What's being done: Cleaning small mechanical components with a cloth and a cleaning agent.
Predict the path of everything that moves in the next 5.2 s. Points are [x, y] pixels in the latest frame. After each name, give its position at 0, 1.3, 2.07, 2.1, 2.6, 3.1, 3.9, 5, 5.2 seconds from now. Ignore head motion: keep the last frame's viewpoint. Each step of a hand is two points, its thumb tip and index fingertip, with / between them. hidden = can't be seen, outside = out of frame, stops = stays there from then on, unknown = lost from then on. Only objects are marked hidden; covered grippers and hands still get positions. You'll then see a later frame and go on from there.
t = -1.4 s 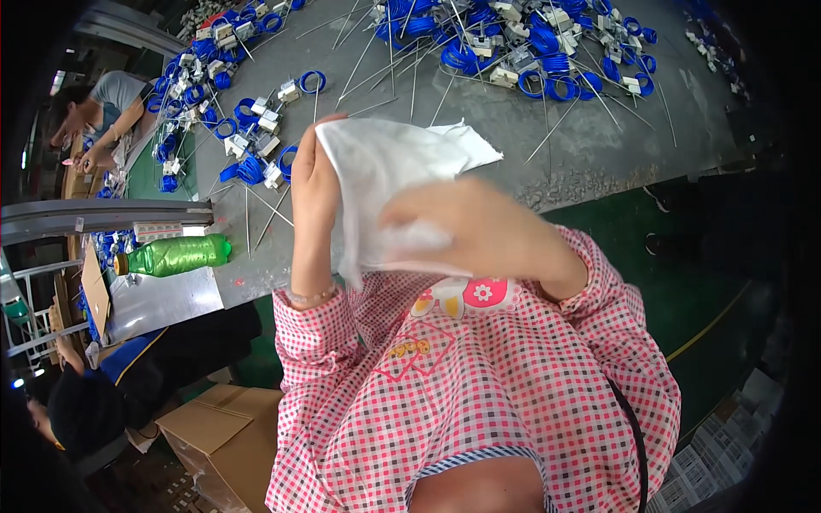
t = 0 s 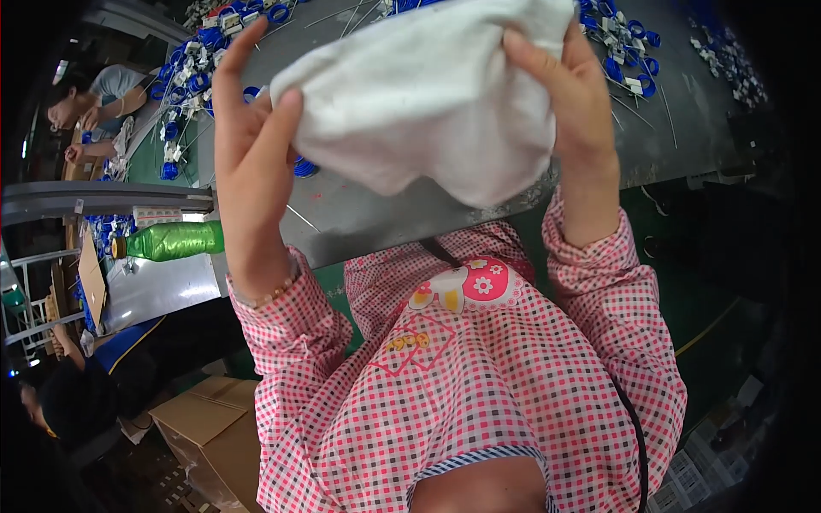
white cloth: [430, 103] [386, 99] [426, 90] [419, 83] [458, 75] [437, 183] [438, 183] [523, 163] [568, 133]
left hand: [312, 92]/[272, 34] [213, 18]/[217, 5] [361, 91]/[342, 69] [352, 80]/[333, 63] [318, 141]/[317, 112] [372, 179]/[376, 164] [420, 245]/[433, 206] outside outside
right hand: [510, 49]/[499, 4] outside outside outside [558, 46]/[547, 31] [524, 158]/[522, 150] [464, 247]/[455, 246] [583, 143]/[546, 122] [622, 138]/[578, 108]

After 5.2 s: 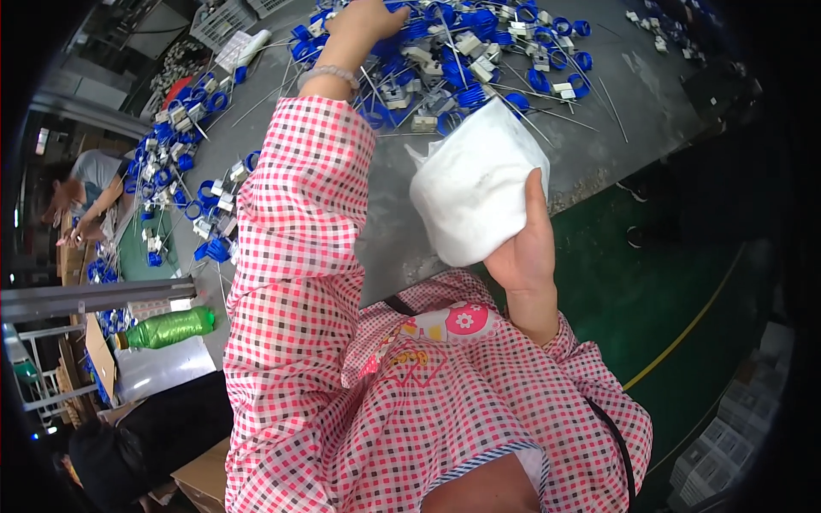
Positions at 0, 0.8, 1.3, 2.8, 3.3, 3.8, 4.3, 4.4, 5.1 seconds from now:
white cloth: [478, 182] [440, 149] [331, 204] [327, 245] [342, 222] [331, 240] [341, 261] [367, 239] [347, 217]
thermostat with blue coil: hidden [237, 152] [318, 244] [266, 243] [274, 244] [272, 243] [266, 236] [275, 239] [214, 248]
left hand: [397, 6]/[371, 7] [221, 174]/[215, 136] [341, 257]/[276, 234] [281, 259]/[242, 235] [268, 273]/[247, 226] [275, 266]/[252, 231] [262, 266]/[251, 220] [256, 269]/[246, 220] [200, 275]/[176, 240]
right hand: [537, 171]/[488, 150] [490, 144]/[464, 118] [345, 239]/[339, 177] [311, 276]/[292, 241] [327, 255]/[317, 212] [314, 277]/[292, 237] [339, 281]/[346, 214] [388, 249]/[402, 177] [407, 183]/[357, 173]

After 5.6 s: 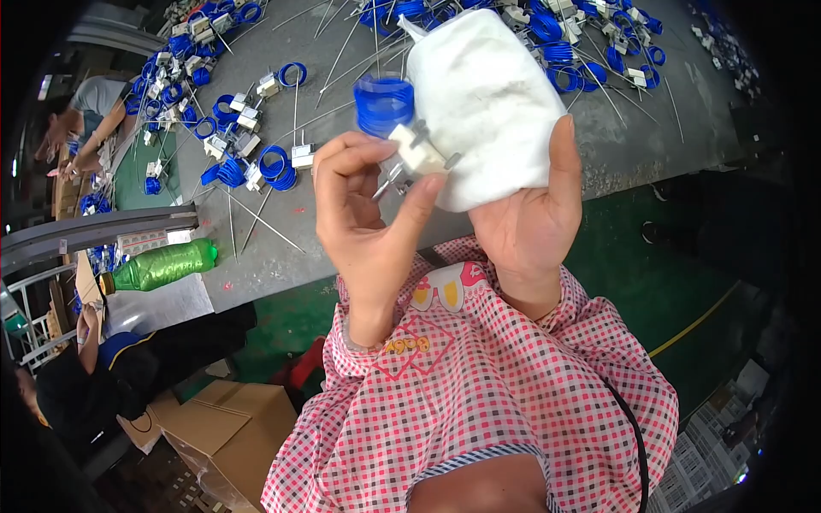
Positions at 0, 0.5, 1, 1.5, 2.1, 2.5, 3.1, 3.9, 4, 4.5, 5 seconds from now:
white cloth: [485, 109] [503, 133] [461, 160] [416, 159] [412, 138] [464, 123] [421, 136] [455, 125] [455, 117] [452, 126] [444, 128]
thermostat with blue coil: [413, 156] [380, 156] [341, 151] [328, 172] [352, 166] [337, 159] [346, 164] [306, 156] [327, 150] [345, 159] [381, 179]
left hand: [434, 179]/[385, 137] [355, 184]/[352, 141] [322, 178]/[310, 144] [350, 176]/[321, 154] [358, 181]/[321, 160] [298, 198]/[288, 157] [330, 190]/[316, 159] [275, 180]/[275, 120] [304, 172]/[287, 116] [362, 154]/[322, 123] [394, 167]/[363, 148]
right hand: [571, 123]/[499, 74] [521, 190]/[532, 94] [476, 199]/[469, 128] [407, 208]/[400, 160] [396, 197]/[395, 125] [548, 127]/[519, 74] [399, 196]/[392, 147] [515, 117]/[489, 69] [518, 114]/[477, 71] [476, 147]/[456, 80] [415, 173]/[411, 136]

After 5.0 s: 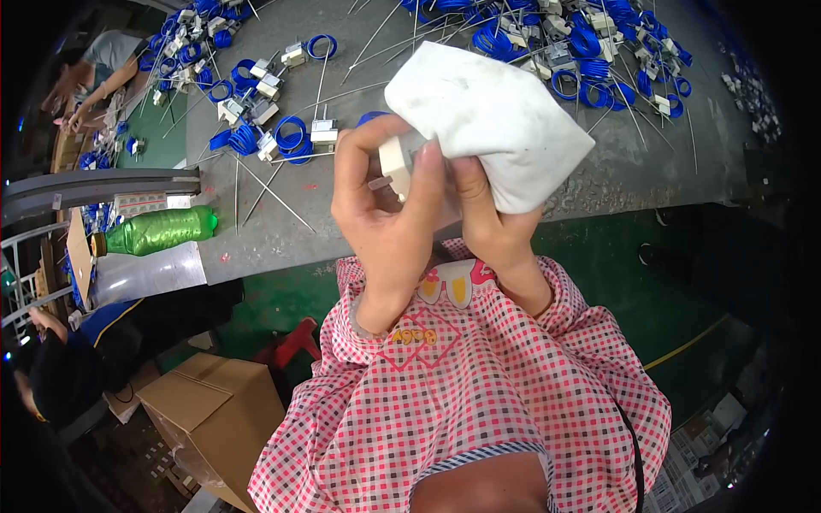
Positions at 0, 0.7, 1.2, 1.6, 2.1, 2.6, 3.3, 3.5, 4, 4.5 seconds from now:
white cloth: [491, 122] [525, 128] [500, 116] [532, 107] [476, 100] [490, 100] [516, 100] [538, 107] [563, 105] [575, 109]
thermostat with blue coil: [404, 164] [430, 167] [409, 163] [305, 135] [260, 136] [229, 106] hidden hidden hidden hidden
green plastic bottle with gold cap: [158, 231] [158, 231] [158, 231] [158, 231] [158, 231] [156, 234] [278, 195] [353, 181] [380, 172] [363, 142]
left hand: [433, 153]/[402, 128] [460, 163]/[426, 135] [435, 149]/[408, 131] [317, 113]/[294, 105] [264, 125]/[251, 118] [177, 216]/[145, 255] [280, 237]/[216, 198] [315, 231]/[282, 170] [308, 230]/[301, 151] [291, 208]/[282, 126]
right hand: [454, 162]/[457, 124] [481, 153]/[499, 112] [457, 154]/[460, 118] [557, 88]/[561, 66] [551, 88]/[496, 59] unknown

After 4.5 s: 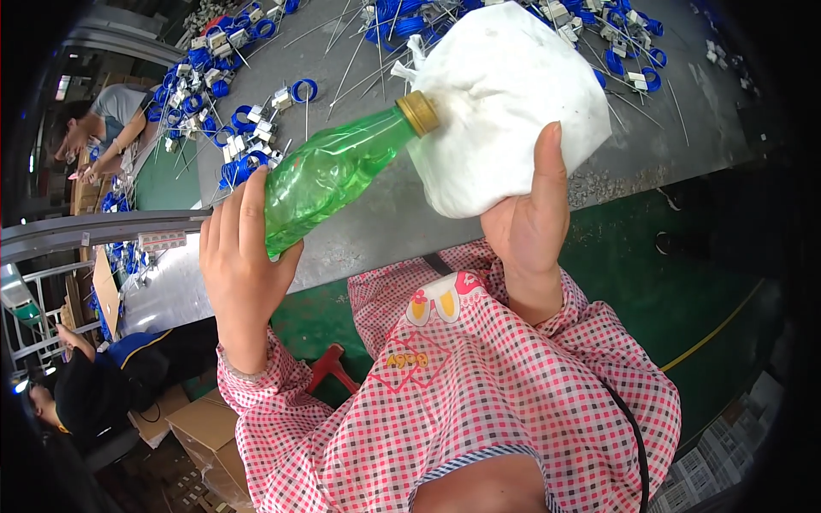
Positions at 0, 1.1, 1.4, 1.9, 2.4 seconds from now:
white cloth: [507, 106] hidden hidden hidden [460, 108]
green plastic bottle with gold cap: [336, 173] [350, 186] [364, 186] [341, 190] [392, 221]
left hand: [285, 236]/[263, 169] [293, 245]/[276, 173] [291, 245]/[282, 167] [287, 250]/[274, 178] [344, 269]/[321, 203]

